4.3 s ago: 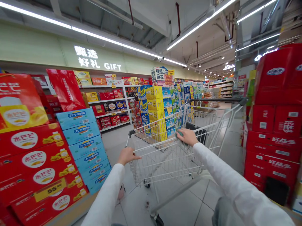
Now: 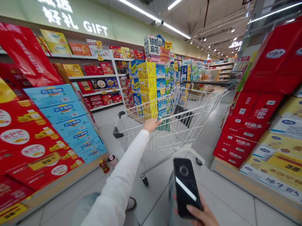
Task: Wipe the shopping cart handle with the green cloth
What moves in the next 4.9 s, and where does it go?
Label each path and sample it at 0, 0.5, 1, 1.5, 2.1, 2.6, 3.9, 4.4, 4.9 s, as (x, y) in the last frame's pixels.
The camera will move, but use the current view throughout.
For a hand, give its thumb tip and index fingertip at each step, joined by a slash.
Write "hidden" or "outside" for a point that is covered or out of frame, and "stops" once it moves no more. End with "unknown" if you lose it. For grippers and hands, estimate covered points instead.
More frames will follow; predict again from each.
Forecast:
green cloth: (164, 124) (165, 121) (167, 120) (169, 121) (170, 123) (169, 124) (165, 128) stops
black smartphone: hidden (182, 175) (187, 182) (193, 180) (196, 179) (198, 182) (191, 179) (192, 183) (192, 184)
left hand: (162, 121)/(158, 119) (163, 127)/(163, 116) (165, 122)/(166, 118) (169, 125)/(168, 121) (167, 126)/(168, 124) (166, 125)/(165, 116) (183, 156)/(187, 149) (185, 156)/(192, 163) (181, 155)/(186, 158)

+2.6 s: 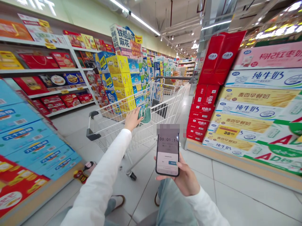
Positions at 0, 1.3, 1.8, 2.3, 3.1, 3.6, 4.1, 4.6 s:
black smartphone: (168, 152) (163, 153) (165, 155) (165, 156) (160, 159) (161, 162) (162, 162) (159, 163)
left hand: (143, 117)/(142, 109) (156, 136)/(159, 132) (157, 136)/(163, 141) (154, 136)/(160, 139) (147, 137)/(156, 141) (149, 143)/(157, 143) (152, 145)/(159, 144) (150, 144)/(156, 143)
right hand: (178, 162)/(170, 143) (170, 157)/(162, 148) (169, 154)/(159, 156) (168, 156)/(157, 158) (172, 163)/(158, 157) (167, 177)/(159, 155) (169, 166)/(157, 159) (160, 184)/(157, 157)

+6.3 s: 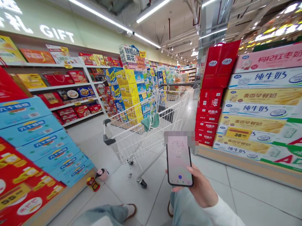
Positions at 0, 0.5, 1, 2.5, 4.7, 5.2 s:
black smartphone: (179, 160) (185, 151) (185, 154) (185, 146) (209, 142) (209, 142)
right hand: (187, 166)/(176, 154) (188, 162)/(181, 147) (180, 172)/(181, 149) (182, 156)/(190, 142) (191, 130)/(194, 126) (140, 120)/(142, 120)

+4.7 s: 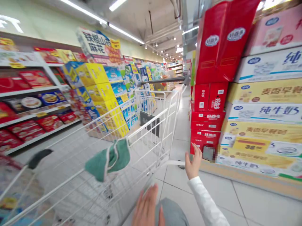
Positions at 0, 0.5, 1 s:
green cloth: (109, 159) (113, 163) (69, 198)
right hand: (187, 154)/(192, 146) (81, 165)/(93, 158) (48, 200)/(58, 187)

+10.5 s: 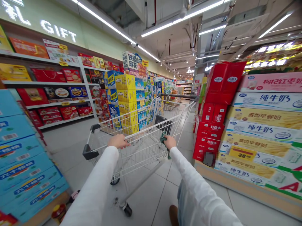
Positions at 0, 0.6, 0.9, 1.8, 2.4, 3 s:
green cloth: (164, 139) (159, 142) (156, 138) (152, 139) (151, 142) (144, 149)
right hand: (165, 140)/(163, 136) (161, 144)/(158, 141) (159, 143)/(156, 140) (153, 143)/(151, 138) (151, 145)/(149, 140) (143, 150)/(140, 147)

